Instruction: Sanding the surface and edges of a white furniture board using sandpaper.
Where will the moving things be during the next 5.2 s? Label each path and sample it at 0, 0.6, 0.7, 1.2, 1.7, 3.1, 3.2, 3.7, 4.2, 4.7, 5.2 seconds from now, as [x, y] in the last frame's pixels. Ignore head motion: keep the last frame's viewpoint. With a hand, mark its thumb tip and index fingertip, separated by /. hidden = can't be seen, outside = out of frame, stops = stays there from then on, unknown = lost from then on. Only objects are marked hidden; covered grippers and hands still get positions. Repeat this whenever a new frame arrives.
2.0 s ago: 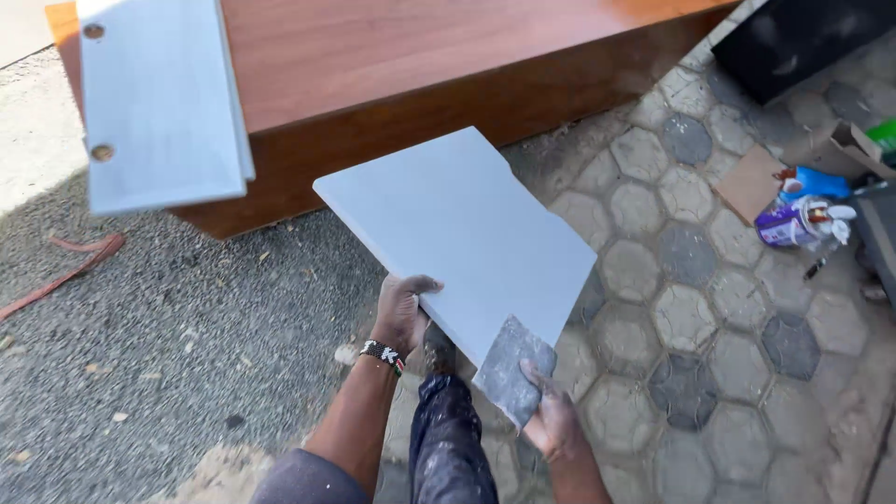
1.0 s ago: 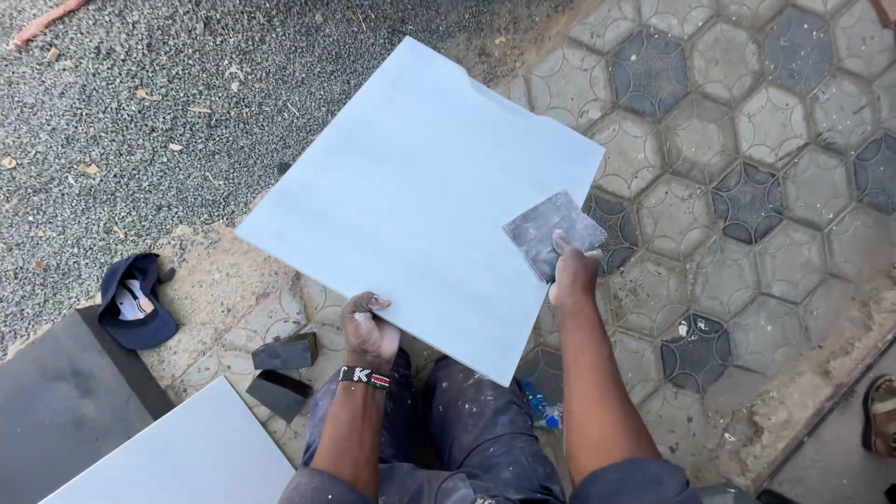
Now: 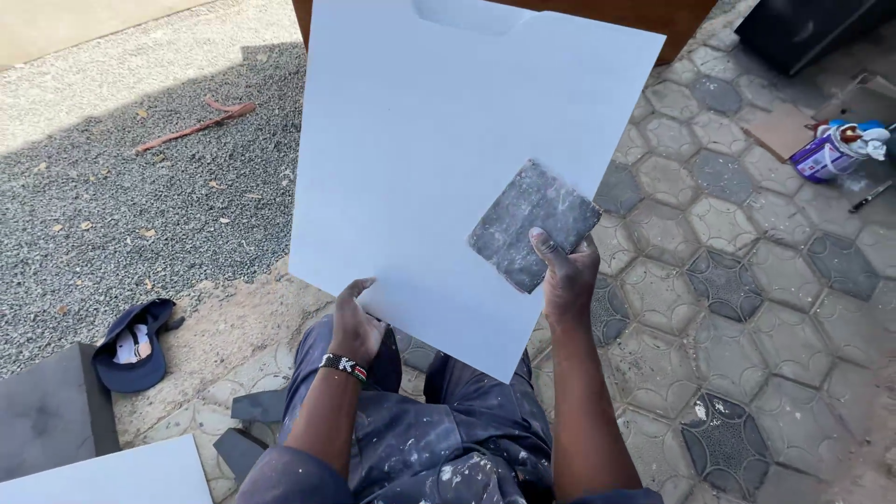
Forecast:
white furniture board with handle notch: [455, 165] [444, 186] [436, 192] [426, 211] [467, 229] [415, 247] [416, 248] [416, 260] [421, 241] [427, 256] [425, 243]
dusty gray sandpaper sheet: [533, 225] [522, 223] [514, 226] [528, 228] [594, 225] [486, 238] [483, 237] [485, 239] [483, 220] [477, 233] [486, 226]
left hand: [372, 279]/[376, 277] [502, 82]/[416, 27] [465, 76]/[399, 48] [442, 162]/[401, 135] [514, 188]/[459, 163] [437, 245]/[404, 247] [439, 247]/[403, 248] [447, 247]/[430, 239] [443, 237]/[426, 225] [436, 253]/[425, 242] [442, 243]/[429, 230]
right hand: [534, 230]/[551, 217] [538, 243]/[553, 222] [535, 243]/[550, 228] [541, 234]/[553, 202] [596, 242]/[597, 223] [483, 250]/[482, 243] [480, 249]/[480, 241] [479, 246]/[481, 232] [479, 238]/[480, 211] [471, 239]/[468, 227] [477, 235]/[476, 219]

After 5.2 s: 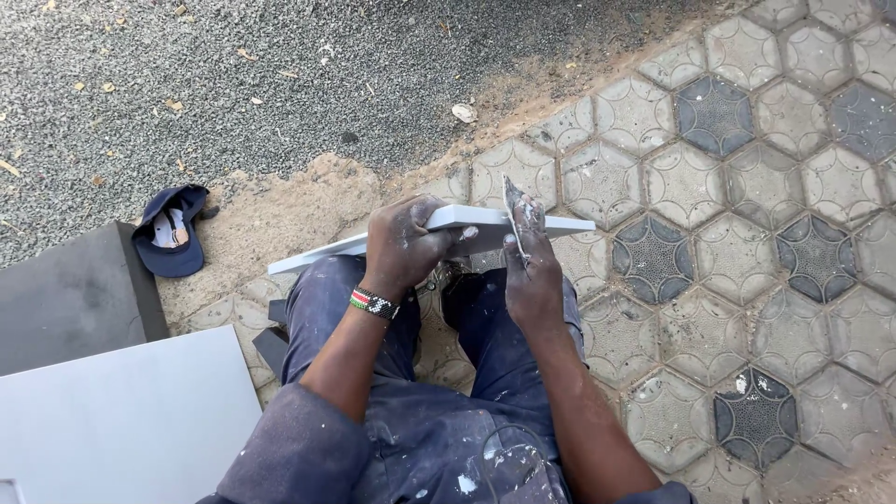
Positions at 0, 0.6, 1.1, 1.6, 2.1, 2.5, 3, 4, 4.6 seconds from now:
white furniture board with handle notch: [445, 231] [457, 228] [466, 239] [471, 243] [465, 238] [446, 233] [454, 239] [450, 241] [459, 244]
dusty gray sandpaper sheet: [518, 220] [515, 224] [523, 231] [528, 241] [518, 239] [475, 235] [462, 236] [515, 236] [534, 229]
left hand: [465, 233]/[451, 216] [472, 230]/[454, 218] [483, 238]/[473, 221] [480, 251]/[471, 230] [480, 245]/[466, 225] [470, 234]/[465, 216] [477, 236]/[469, 217] [458, 240]/[447, 216] [442, 252]/[436, 234]
right hand: [507, 232]/[507, 209] [489, 245]/[492, 238] [506, 263]/[506, 233] [507, 266]/[510, 247] [498, 264]/[501, 248] [477, 266]/[484, 252] [474, 273]/[474, 243] [498, 263]/[498, 236] [526, 253]/[527, 236]

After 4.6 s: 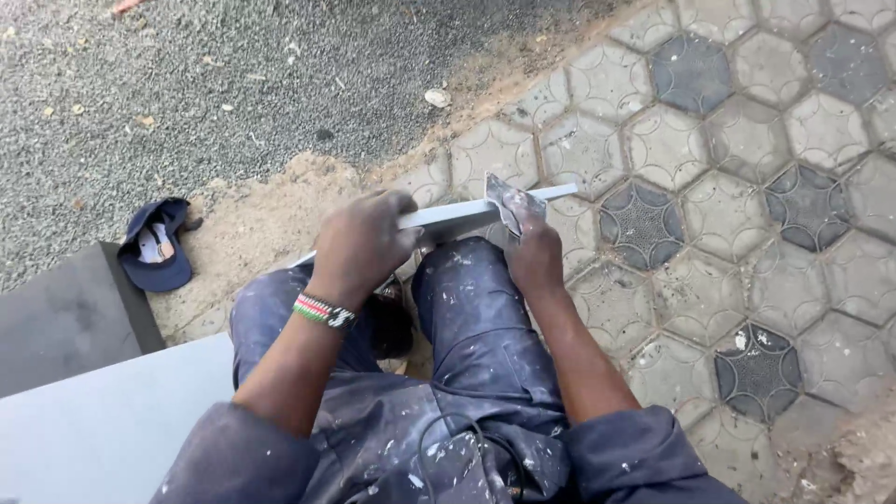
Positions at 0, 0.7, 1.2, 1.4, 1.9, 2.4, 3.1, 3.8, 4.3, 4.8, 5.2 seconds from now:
white furniture board with handle notch: [431, 224] [427, 227] [410, 226] [419, 225] [398, 243] [405, 235] [411, 235] [403, 234] [399, 232] [403, 239] [398, 244]
dusty gray sandpaper sheet: [511, 203] [526, 204] [460, 222] [528, 192] [478, 229] [502, 216] [468, 227] [508, 195] [485, 207] [467, 222] [533, 190]
left hand: [415, 234]/[408, 216] [386, 235]/[373, 240] [380, 237]/[366, 234] [370, 226]/[365, 232] [426, 225]/[430, 232] [414, 220]/[417, 222] [405, 225]/[403, 225] [395, 221]/[396, 219] stops
right hand: [504, 228]/[505, 211] [502, 226]/[510, 215] [468, 260]/[468, 248] [520, 216]/[519, 211] [487, 258]/[475, 224] [490, 248]/[489, 238] [471, 260]/[460, 243] [498, 235]/[495, 229] [483, 239]/[480, 219] [473, 247]/[464, 229] [526, 219]/[519, 209]

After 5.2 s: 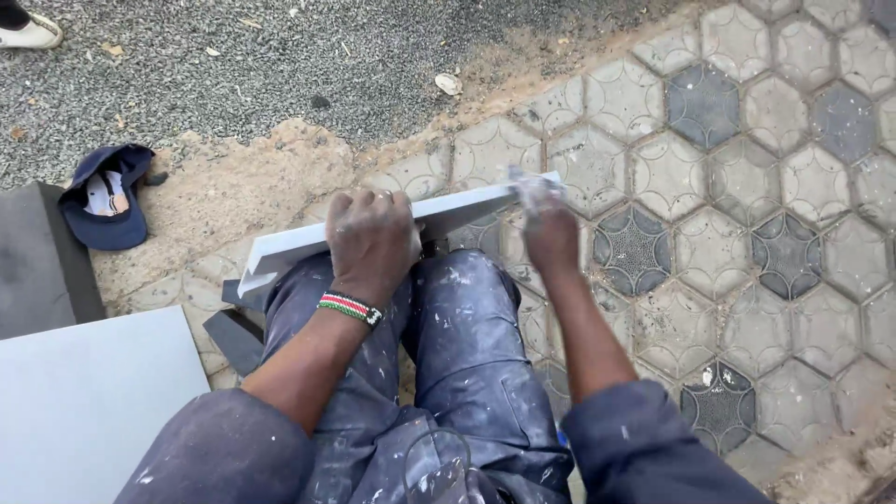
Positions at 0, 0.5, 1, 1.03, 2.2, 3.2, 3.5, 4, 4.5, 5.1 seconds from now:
white furniture board with handle notch: [399, 228] [387, 238] [384, 231] [382, 231] [366, 242] [358, 238] [361, 229] [363, 236] [360, 239] [363, 226]
dusty gray sandpaper sheet: [533, 190] [464, 221] [519, 196] [495, 208] [510, 207] [549, 190] [563, 202] [507, 211] [507, 217] [487, 232]
left hand: [397, 210]/[396, 206] [409, 217]/[405, 217] [419, 221]/[407, 220] [419, 223]/[408, 223] [427, 216]/[422, 220] [436, 211]/[428, 216] [436, 210]/[428, 215] [440, 213]/[426, 214] [431, 201]/[428, 211] [434, 194]/[428, 202]
right hand: [522, 218]/[516, 207] [480, 260]/[476, 243] [509, 235]/[513, 230] [480, 247]/[490, 237] [520, 236]/[513, 223] [526, 225]/[524, 218] [576, 229]/[572, 222] [520, 234]/[499, 209] [508, 235]/[516, 235] [493, 238]/[488, 231]

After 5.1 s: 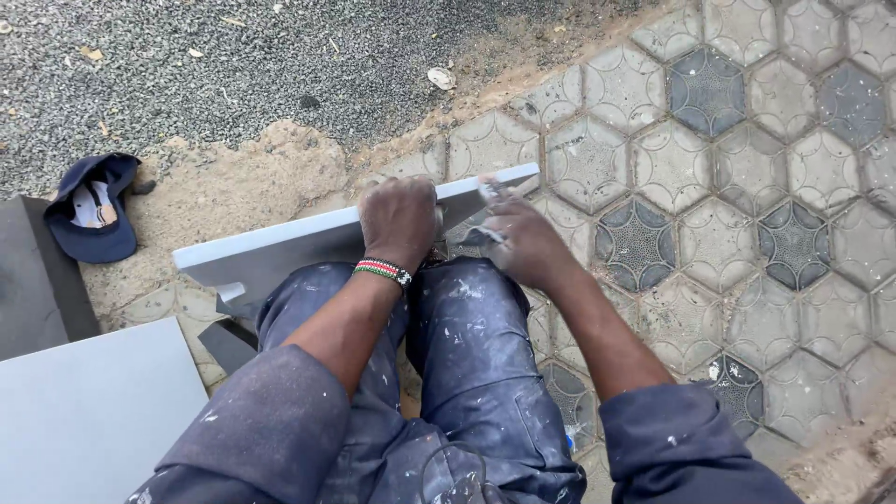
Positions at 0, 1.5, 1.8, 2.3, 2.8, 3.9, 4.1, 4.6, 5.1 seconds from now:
white furniture board with handle notch: [356, 235] [396, 224] [400, 221] [393, 230] [397, 235] [390, 226] [396, 226] [391, 226] [371, 246]
dusty gray sandpaper sheet: [480, 235] [477, 227] [464, 206] [505, 205] [506, 199] [548, 168] [441, 215] [473, 198] [521, 192]
left hand: [425, 199]/[420, 208] [386, 213]/[373, 206] [393, 213]/[384, 202] [393, 218]/[389, 211] [394, 219]/[389, 215] [387, 212]/[375, 214] [388, 210]/[377, 211] [386, 217]/[372, 213] [402, 216]/[404, 216]
right hand: [486, 241]/[481, 234] [501, 233]/[489, 231] [481, 231]/[475, 226] [487, 232]/[483, 224] [484, 224]/[484, 208] [542, 211]/[537, 201] [450, 245]/[439, 229] [475, 231]/[471, 221] [506, 208]/[499, 185]

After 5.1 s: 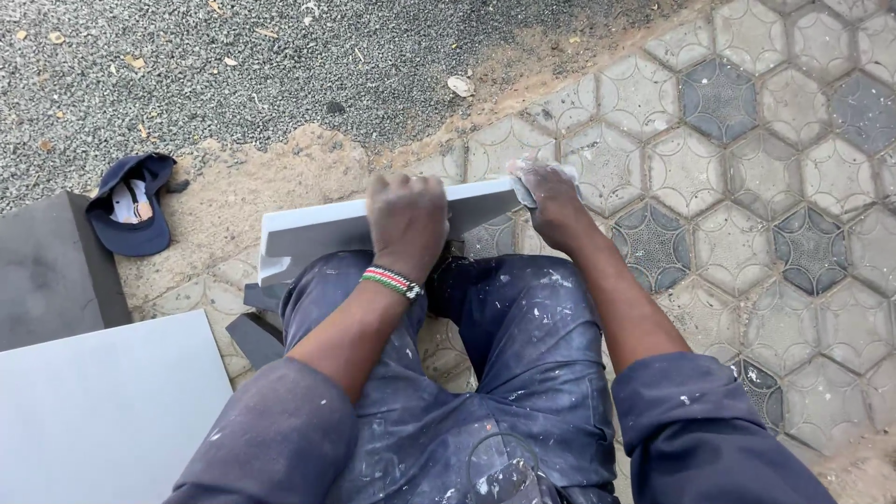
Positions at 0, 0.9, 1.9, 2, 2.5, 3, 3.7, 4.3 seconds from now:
white furniture board with handle notch: [395, 224] [513, 174] [476, 193] [476, 193] [501, 207] [492, 213] [499, 205] [496, 206]
dusty gray sandpaper sheet: [540, 181] [621, 114] [537, 170] [500, 167] [557, 207] [542, 213] [578, 205] [532, 223]
left hand: [424, 196]/[427, 196] [434, 190]/[423, 174] [485, 191]/[472, 165] [500, 184]/[485, 158] [533, 215]/[520, 194] [517, 219]/[512, 199] [507, 218]/[500, 202] [514, 222]/[499, 204]
right hand: [525, 195]/[518, 174] [612, 108]/[608, 83] [524, 163]/[529, 140] [496, 182]/[506, 147] [548, 219]/[548, 207] [534, 237]/[537, 226] [543, 227]/[547, 217] [526, 242]/[530, 235]

